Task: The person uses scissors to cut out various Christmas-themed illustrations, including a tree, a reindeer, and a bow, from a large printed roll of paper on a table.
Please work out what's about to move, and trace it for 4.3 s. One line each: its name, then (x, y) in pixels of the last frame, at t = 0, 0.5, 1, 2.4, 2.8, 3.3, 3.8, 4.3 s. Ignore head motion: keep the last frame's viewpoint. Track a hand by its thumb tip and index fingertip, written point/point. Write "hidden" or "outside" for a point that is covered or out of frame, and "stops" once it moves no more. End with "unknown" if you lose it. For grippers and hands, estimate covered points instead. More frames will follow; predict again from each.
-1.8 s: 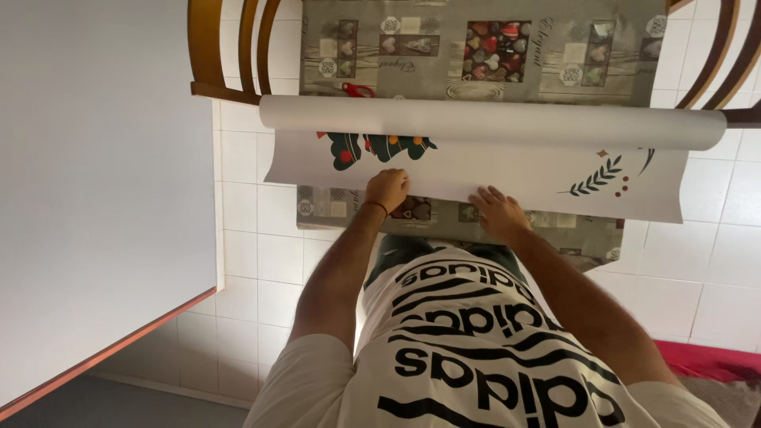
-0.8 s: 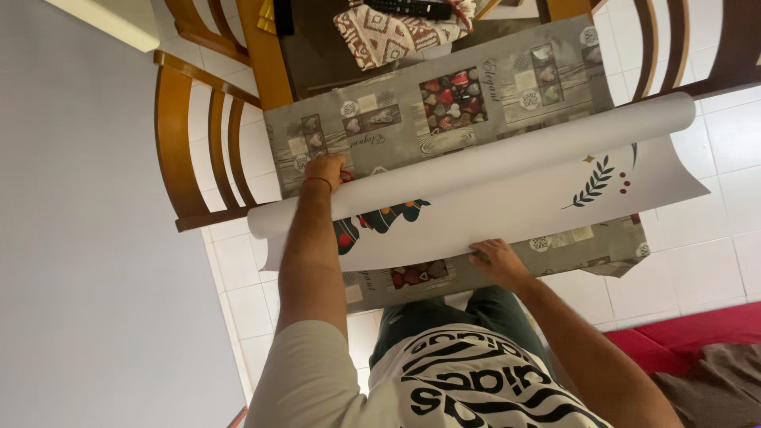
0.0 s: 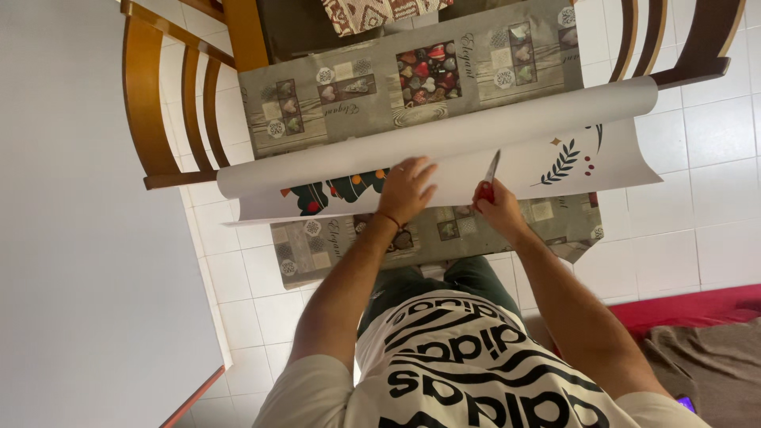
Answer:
red-handled scissors: (487, 181) (465, 223) (467, 240) (509, 270) (484, 243) (484, 243) (474, 221) (479, 229)
large printed paper roll: (442, 152) (449, 148) (441, 141) (430, 149) (431, 149) (429, 150) (425, 145) (422, 145)
left hand: (435, 184)/(438, 164) (396, 145)/(415, 114) (375, 117)/(376, 89) (454, 232)/(456, 230) (454, 231)/(455, 230) (456, 232)/(456, 231) (449, 231)/(448, 231) (444, 235)/(448, 230)
right hand: (476, 202)/(475, 195) (467, 218)/(472, 216) (471, 237)/(472, 234) (505, 278)/(501, 277) (479, 246)/(477, 253) (478, 252)/(484, 261) (468, 220)/(471, 233) (481, 226)/(474, 245)

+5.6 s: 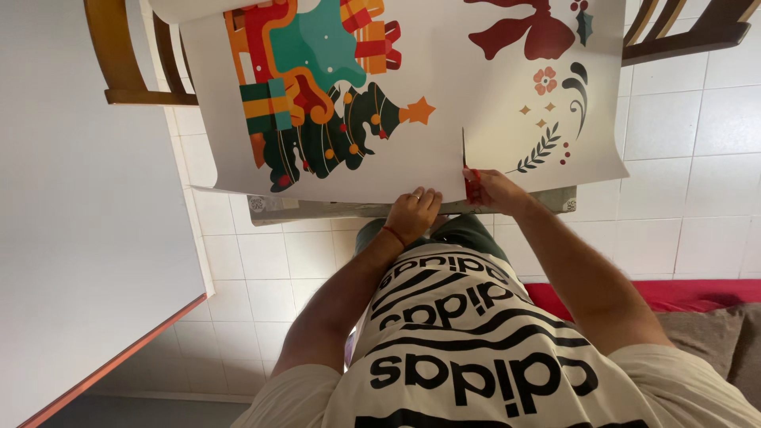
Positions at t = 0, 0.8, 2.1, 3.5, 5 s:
red-handled scissors: (466, 170) (461, 152) (468, 133) (466, 97) (557, 166)
large printed paper roll: (422, 86) (423, 85) (427, 83) (420, 80) (436, 69)
left hand: (441, 198)/(441, 195) (436, 216)/(437, 209) (440, 247)/(441, 244) (430, 250)/(434, 250) (386, 195)/(402, 164)
right hand: (461, 168)/(457, 184) (453, 157)/(454, 165) (459, 133)/(463, 146) (461, 96)/(467, 113) (565, 187)/(564, 160)

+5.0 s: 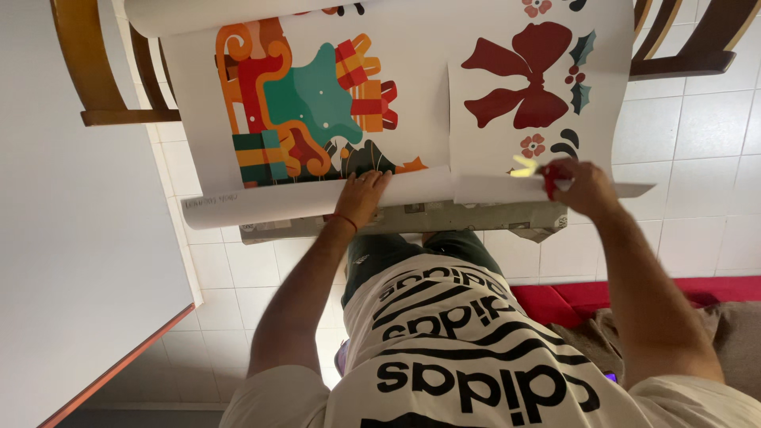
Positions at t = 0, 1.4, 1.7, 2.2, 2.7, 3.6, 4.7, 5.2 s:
red-handled scissors: (542, 171) (508, 114) (509, 94) (500, 147) (503, 236) (485, 210) (458, 162) (458, 149)
large printed paper roll: (422, 77) (406, 50) (397, 54) (403, 57) (422, 123) (435, 101) (414, 105) (419, 98)
left hand: (376, 202)/(391, 171) (352, 147)/(358, 83) (337, 144)/(352, 106) (342, 151)/(355, 121) (356, 232)/(374, 202) (354, 242)/(364, 218) (353, 242)/(358, 227) (350, 244)/(360, 226)
right hand: (550, 191)/(549, 165) (521, 135)/(508, 80) (520, 130)/(502, 62) (510, 174)/(491, 130) (523, 255)/(501, 228) (489, 205)/(477, 225) (446, 161)/(457, 178) (448, 153)/(460, 168)

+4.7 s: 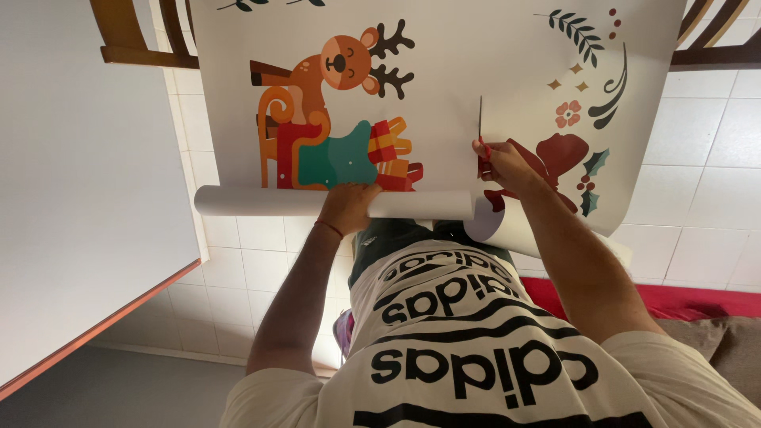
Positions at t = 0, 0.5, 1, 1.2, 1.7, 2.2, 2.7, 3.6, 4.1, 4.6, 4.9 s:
red-handled scissors: (482, 141) (483, 128) (483, 114) (483, 102) (480, 93) (470, 75) (461, 60) (445, 41) (433, 28) (418, 18) (417, 15)
large printed paper roll: (446, 77) (452, 67) (449, 59) (449, 57) (442, 44) (422, 23) (420, 5) outside stops
right hand: (469, 140)/(478, 158) (472, 131)/(482, 148) (473, 123)/(483, 138) (472, 107)/(483, 121) (475, 105)/(489, 114) (464, 88)/(483, 96) (455, 71)/(474, 79) (459, 53)/(458, 59) (435, 44)/(449, 48) (426, 32)/(433, 28) (427, 28)/(431, 21)

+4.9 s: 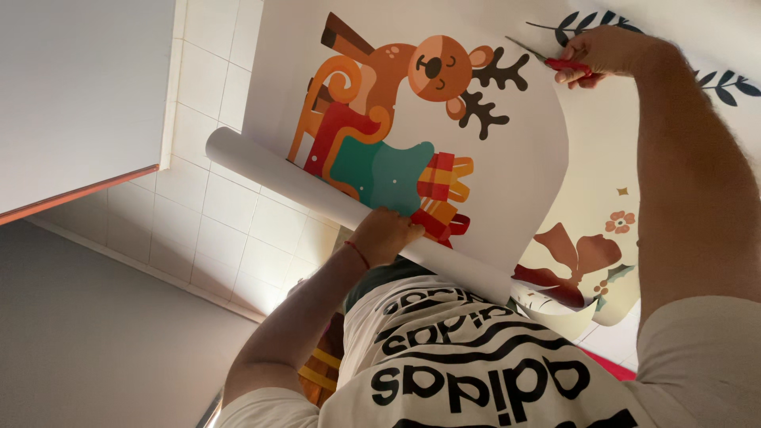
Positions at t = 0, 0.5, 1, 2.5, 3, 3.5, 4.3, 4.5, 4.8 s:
red-handled scissors: (549, 62) (543, 57) (530, 51) (500, 38) (491, 33) (479, 24) (449, 10) (443, 9) (440, 8)
paper piece with tree, sleigh and reindeer: (398, 166) (396, 165) (399, 146) (400, 100) (395, 110) (387, 111) (381, 108) stops
left hand: (399, 239)/(409, 237) (397, 239)/(409, 238) (413, 218)/(449, 188) (413, 131)/(447, 113) (420, 134)/(434, 135) (416, 141)/(429, 147) (415, 140)/(426, 150) stops
right hand: (554, 83)/(560, 76) (548, 78)/(556, 73) (534, 74)/(543, 68) (503, 63)/(515, 56) (497, 56)/(505, 47) (486, 52)/(492, 36) (454, 34)/(460, 23) (448, 33)/(456, 20) (446, 31)/(449, 19)

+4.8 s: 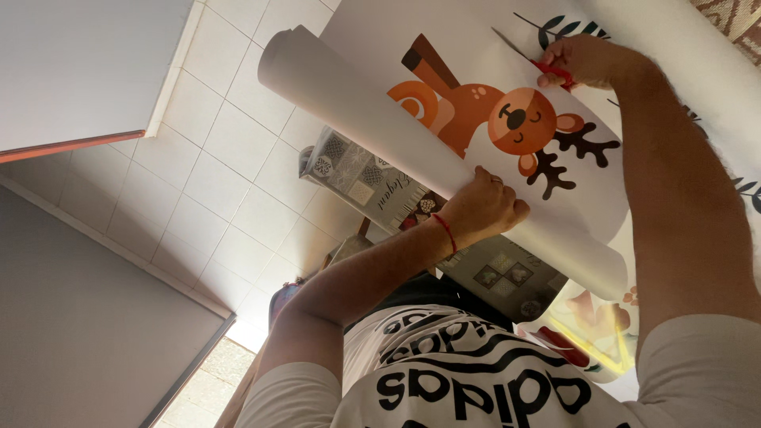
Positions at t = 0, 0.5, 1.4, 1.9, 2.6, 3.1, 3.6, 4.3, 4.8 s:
red-handled scissors: (536, 64) (521, 53) (482, 27) (461, 13) outside outside (574, 106) (587, 229) (594, 311)
paper piece with tree, sleigh and reindeer: (458, 155) (458, 157) (453, 158) (450, 152) (446, 154) (442, 156) (464, 133) (491, 148) (483, 156)
left hand: (485, 194)/(499, 210) (485, 192)/(497, 207) (488, 194)/(489, 205) (483, 194)/(489, 202) (473, 194)/(484, 201) (473, 197)/(480, 206) (476, 191)/(514, 131) (463, 181)/(514, 121) (450, 163)/(492, 129)
right hand: (537, 88)/(542, 77) (520, 79)/(528, 67) (479, 54)/(493, 46) (460, 42)/(474, 33) (424, 12)/(440, 7) (406, 8)/outside (538, 138)/(568, 92) (563, 242)/(606, 214) (572, 321)/(608, 305)

